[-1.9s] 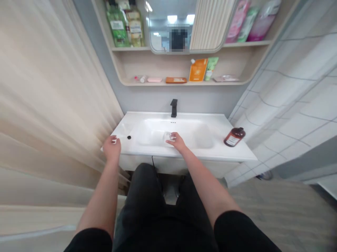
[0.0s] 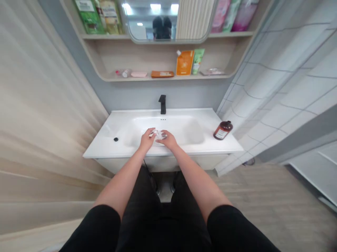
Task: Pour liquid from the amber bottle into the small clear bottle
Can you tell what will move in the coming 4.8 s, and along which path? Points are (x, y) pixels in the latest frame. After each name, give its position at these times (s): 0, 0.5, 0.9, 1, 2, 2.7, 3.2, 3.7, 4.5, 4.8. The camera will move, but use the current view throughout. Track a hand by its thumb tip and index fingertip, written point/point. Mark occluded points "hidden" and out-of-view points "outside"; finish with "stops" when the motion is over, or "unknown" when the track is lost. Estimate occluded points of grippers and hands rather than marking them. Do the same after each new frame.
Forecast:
small clear bottle: (161, 136) (162, 136) (162, 136) (162, 135) (162, 136) (162, 135) (161, 137) (161, 136) (132, 135) (102, 140)
white pump top with tube: (155, 133) (155, 133) (155, 134) (155, 133) (156, 134) (155, 133) (154, 133) (153, 133) (124, 133) (94, 140)
left hand: (157, 134)/(156, 129) (156, 133)/(155, 130) (156, 135)/(155, 131) (156, 135)/(155, 131) (157, 135)/(156, 130) (157, 136)/(156, 131) (157, 136)/(154, 129) (156, 135)/(152, 128) (137, 137)/(128, 130) (106, 144)/(91, 139)

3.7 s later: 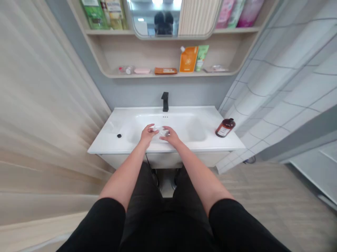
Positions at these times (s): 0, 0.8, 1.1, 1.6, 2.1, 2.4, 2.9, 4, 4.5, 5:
amber bottle with white label: (225, 128) (225, 128) (225, 128) (225, 128) (225, 128) (225, 128) (225, 128) (169, 134) stops
small clear bottle: (163, 132) (135, 131) (105, 135) stops
white pump top with tube: (156, 129) (127, 129) (98, 135) (100, 132) stops
small black bottle cap: (120, 136) (120, 136) (120, 136) (120, 136) (132, 137) (137, 137) (151, 136) (161, 126) (165, 128) (165, 128)
left hand: (159, 131)/(155, 124) (140, 133)/(131, 126) (109, 139)/(95, 134) (120, 141)/(118, 134) (123, 140)/(124, 138) (139, 138)/(140, 136) (155, 137)/(156, 136) (164, 127)/(161, 126) (168, 128)/(168, 126) (170, 128)/(168, 128)
right hand: (159, 137)/(162, 127) (159, 136)/(161, 129) (161, 135)/(160, 132) (161, 135)/(161, 133) (161, 135)/(161, 133) (166, 134)/(166, 130) unknown

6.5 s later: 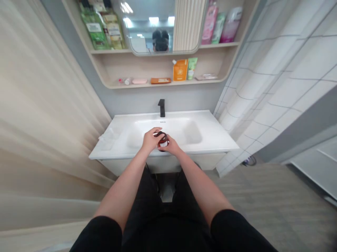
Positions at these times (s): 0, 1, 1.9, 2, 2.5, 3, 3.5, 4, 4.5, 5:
amber bottle with white label: (163, 141) (117, 135) stops
small clear bottle: (106, 141) hidden (105, 141) (100, 144) (161, 140) (164, 140) stops
white pump top with tube: (101, 138) hidden (99, 141) (95, 142) (160, 135) stops
small black bottle cap: (159, 134) (111, 126) hidden hidden (111, 128) stops
left hand: (162, 135)/(162, 129) (115, 128)/(112, 123) (109, 145)/(98, 142) (107, 146)/(93, 143) (165, 142)/(158, 135) (162, 137)/(163, 133) (165, 139)/(161, 135) stops

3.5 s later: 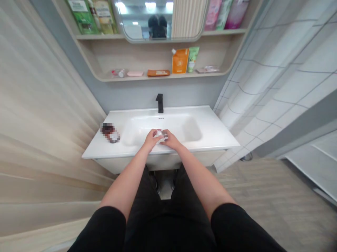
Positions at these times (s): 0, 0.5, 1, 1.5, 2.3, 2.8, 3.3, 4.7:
small clear bottle: (162, 138) (163, 139) (163, 139) (163, 137) (163, 136) (164, 135) (164, 134) (214, 128)
white pump top with tube: (158, 133) (159, 135) (159, 133) (159, 133) (153, 128) (125, 142) (89, 150) hidden
left hand: (163, 136)/(160, 132) (164, 138)/(160, 133) (164, 137)/(159, 133) (163, 137)/(158, 132) (156, 130)/(154, 128) (131, 141)/(127, 140) (99, 148)/(94, 150) (100, 144)/(98, 147)
right hand: (160, 143)/(161, 134) (160, 144)/(161, 133) (159, 143)/(161, 134) (159, 143)/(161, 134) (159, 143)/(162, 133) (160, 141)/(165, 131) (161, 138)/(168, 131) (205, 128)/(220, 125)

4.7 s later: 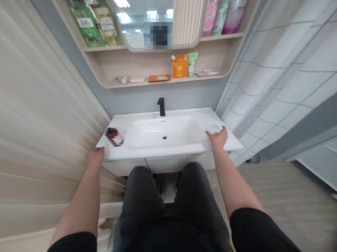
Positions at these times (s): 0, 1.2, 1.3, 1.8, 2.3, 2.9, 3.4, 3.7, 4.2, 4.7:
amber bottle with white label: (115, 137) (118, 138) (123, 138) (166, 160) (167, 163) (168, 161) (173, 157) (173, 156) (173, 150) (162, 134)
small black bottle cap: hidden hidden hidden hidden hidden hidden (125, 145) (115, 146) stops
left hand: (105, 148)/(103, 150) (118, 131)/(115, 130) (124, 131)/(120, 130) (165, 151)/(167, 147) (170, 153)/(166, 155) (168, 157)/(167, 154) (128, 145)/(126, 144) (117, 147)/(114, 143) (132, 144)/(130, 138) (166, 143)/(162, 131)
right hand: (206, 130)/(221, 127) (185, 150)/(184, 142) (176, 152)/(175, 144) (159, 168)/(161, 147) (162, 174)/(162, 158) (163, 171)/(163, 153) (167, 165)/(170, 148) (167, 163)/(171, 146) (166, 156)/(173, 140) (153, 141)/(162, 125)

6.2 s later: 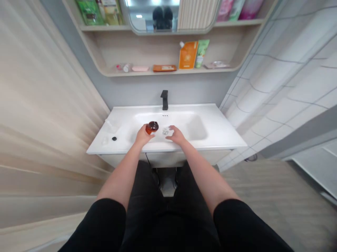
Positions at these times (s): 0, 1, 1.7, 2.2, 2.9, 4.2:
left hand: (155, 135)/(150, 126) (152, 137)/(154, 127) (149, 135)/(154, 125) stops

